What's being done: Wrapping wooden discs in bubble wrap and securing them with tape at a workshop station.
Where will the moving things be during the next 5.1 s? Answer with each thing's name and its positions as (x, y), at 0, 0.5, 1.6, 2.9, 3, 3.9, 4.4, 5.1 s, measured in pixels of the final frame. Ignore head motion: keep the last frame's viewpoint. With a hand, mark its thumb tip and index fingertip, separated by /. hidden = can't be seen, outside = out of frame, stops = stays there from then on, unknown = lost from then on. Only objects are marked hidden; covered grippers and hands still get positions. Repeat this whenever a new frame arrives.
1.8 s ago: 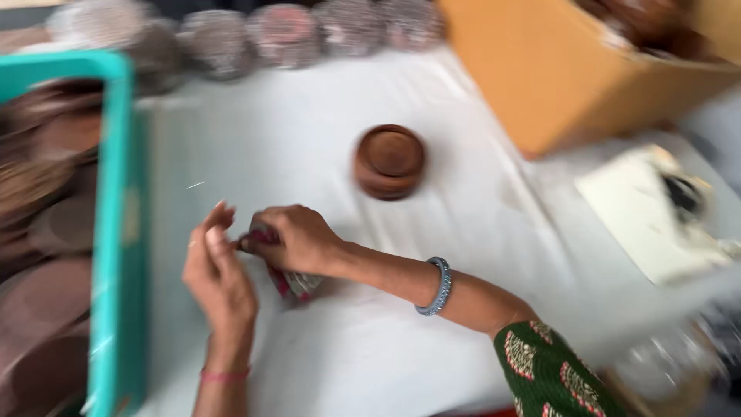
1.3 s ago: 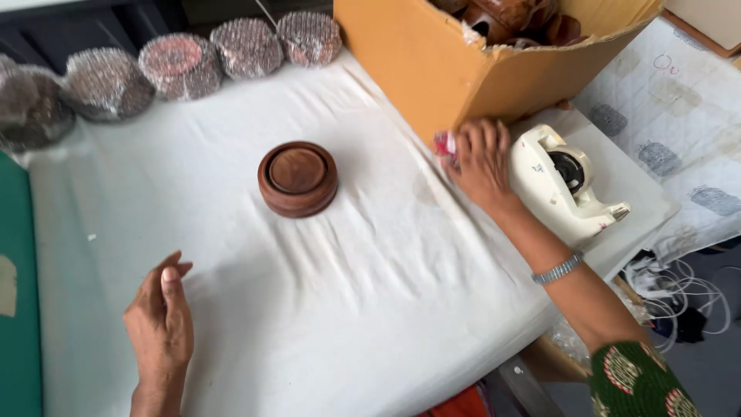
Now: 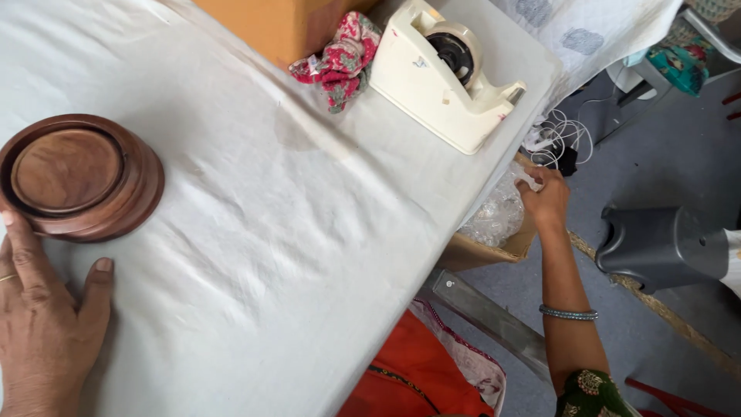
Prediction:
clear bubble wrap sheet: (500, 208) (501, 211) (498, 209) (501, 213) (507, 223) (76, 267) (111, 307) (142, 268)
left hand: (106, 265)/(5, 215) (97, 268)/(0, 220) (102, 270)/(8, 220) (88, 269)/outside (91, 269)/outside (1, 306)/outside (38, 328)/(11, 270) outside
right hand: (519, 180)/(527, 171) (524, 183)/(527, 179) (516, 218)/(519, 207) (498, 231)/(500, 227) (525, 223)/(524, 220) (150, 244)/(144, 236) (102, 305)/(63, 217) (176, 182)/(165, 173)

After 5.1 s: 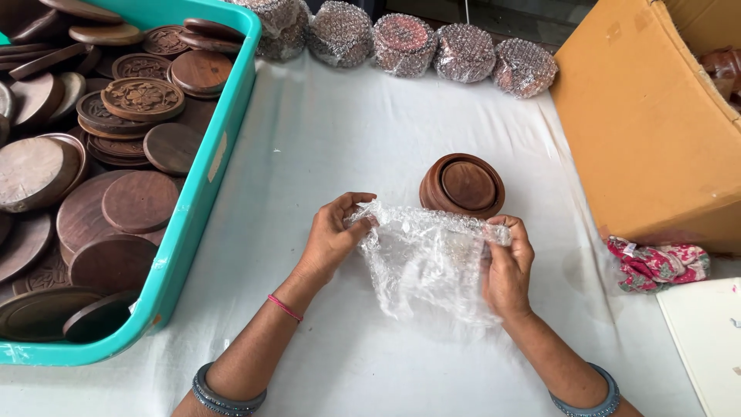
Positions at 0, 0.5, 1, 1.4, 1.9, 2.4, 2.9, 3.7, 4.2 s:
clear bubble wrap sheet: (430, 259) (411, 260) (359, 295) (368, 271) (426, 301) (443, 297) (433, 261) (434, 265) (432, 274)
left hand: (373, 219)/(373, 198) (353, 206)/(350, 198) (346, 213)/(346, 201) (361, 222)/(352, 197) (437, 288)/(427, 237) (432, 290)/(432, 260) (378, 228)/(376, 218) (345, 214)/(358, 207) (350, 201)/(349, 209)
right hand: (487, 234)/(490, 226) (487, 231)/(504, 213) (395, 384)/(392, 341) (380, 334)/(376, 319) (479, 246)/(474, 257) (468, 253)/(486, 235) (508, 227)/(501, 232) (512, 214)/(511, 224) (523, 220)/(510, 216)

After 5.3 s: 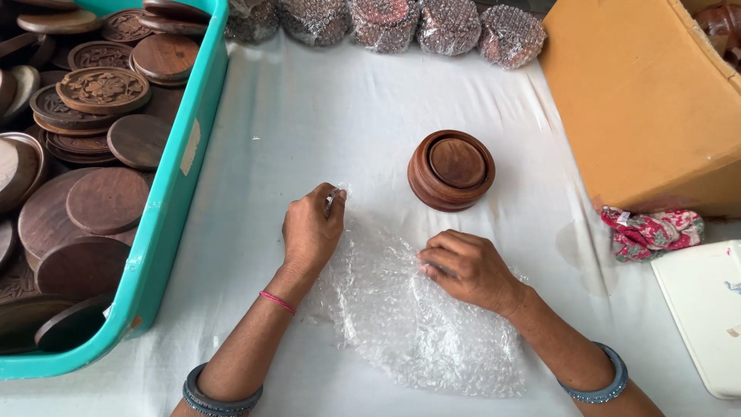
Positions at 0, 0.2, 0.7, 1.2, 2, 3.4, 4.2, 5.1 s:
clear bubble wrap sheet: (405, 309) (405, 307) (422, 300) (442, 302) (470, 313) (443, 287) (439, 273) (430, 264)
left hand: (340, 194)/(335, 198) (343, 194)/(337, 200) (344, 199)/(336, 180) (360, 222)/(373, 199) (465, 255)/(442, 208) (442, 220)/(437, 225) (433, 213)/(427, 220) (438, 227)/(426, 207)
right hand: (420, 273)/(422, 263) (425, 261)/(425, 253) (451, 226)/(453, 226) (453, 226)/(455, 224) (457, 221)/(467, 222) (463, 219)/(471, 220) (474, 208)/(483, 219) (464, 227)/(462, 217)

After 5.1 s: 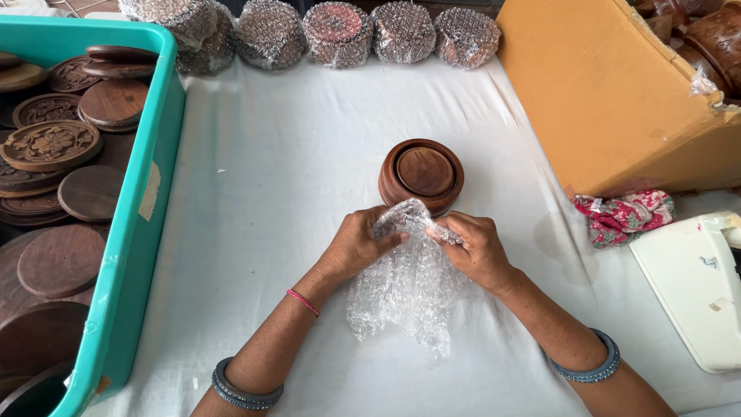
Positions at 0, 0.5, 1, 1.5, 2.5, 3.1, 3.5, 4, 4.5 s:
clear bubble wrap sheet: (405, 278) (408, 272) (402, 264) (395, 257) (406, 270) (441, 251) (458, 248) (416, 285) (432, 236)
left hand: (408, 240)/(396, 220) (401, 216)/(398, 220) (388, 200)/(386, 217) (370, 190)/(365, 218) (399, 226)/(405, 214) (422, 247)/(401, 205) (410, 229)/(401, 243) (403, 227)/(398, 217) (391, 208)/(388, 215)
right hand: (434, 236)/(431, 226) (422, 244)/(430, 234) (439, 220)/(449, 228) (424, 237)/(432, 220) (427, 241)/(419, 211) (434, 242)/(436, 228) (444, 240)/(450, 233) (432, 269)/(429, 253) (476, 231)/(453, 198)

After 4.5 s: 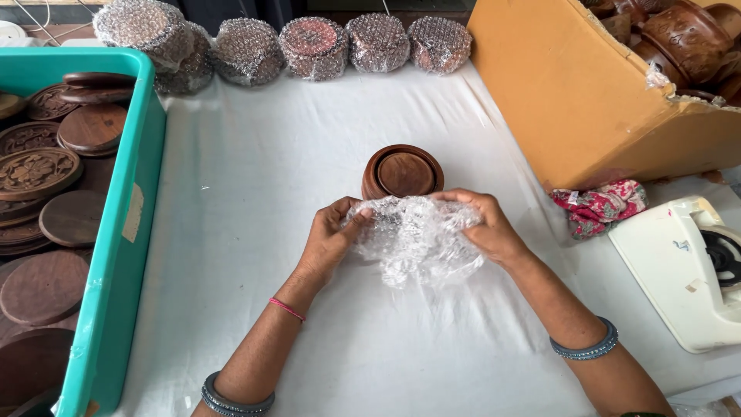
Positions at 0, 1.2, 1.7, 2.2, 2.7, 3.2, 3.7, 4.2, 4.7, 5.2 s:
clear bubble wrap sheet: (415, 237) (415, 188) (401, 201) (436, 249) (408, 259) (403, 241) (426, 207) (400, 189) (411, 193) (405, 192)
left hand: (373, 213)/(371, 220) (330, 191)/(336, 161) (337, 182)/(334, 191) (351, 181)/(346, 196) (349, 186)/(349, 190) (352, 183)/(348, 186) (362, 207)/(354, 187) (356, 174)/(351, 175) (333, 165)/(321, 175) (323, 169)/(314, 179)
right hand: (457, 230)/(433, 199) (487, 153)/(478, 144) (462, 189)/(472, 158) (505, 263)/(475, 195) (379, 247)/(385, 217) (406, 228)/(403, 217) (459, 167)/(450, 159) (439, 177)/(422, 140) (462, 133)/(460, 129) (448, 136)/(446, 136)

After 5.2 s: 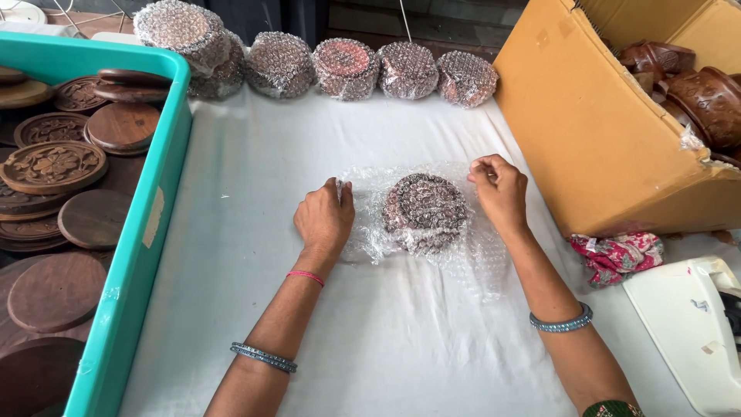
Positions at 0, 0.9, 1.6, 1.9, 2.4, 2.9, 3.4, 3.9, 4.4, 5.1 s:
round wooden box: (425, 212) (425, 212) (425, 212) (425, 212) (419, 214) (388, 276) stops
clear bubble wrap sheet: (428, 218) (428, 220) (418, 221) (426, 230) (423, 227) (412, 284) (408, 284) (408, 286) (409, 286) (413, 281)
left hand: (348, 186)/(337, 195) (321, 171)/(322, 142) (283, 171)/(281, 156) (426, 223)/(444, 198) (413, 237)/(385, 175) (405, 281)/(371, 208) (405, 285)/(376, 209) (406, 293)/(381, 212) (403, 294)/(384, 214) (402, 293)/(399, 254)
right hand: (477, 166)/(475, 165) (408, 205)/(423, 160) (408, 201)/(422, 158) (409, 204)/(422, 160) (447, 177)/(445, 152) (433, 221)/(422, 206) (403, 231)/(403, 203) (400, 227)/(402, 196) (408, 216)/(406, 215) (447, 188)/(440, 189)

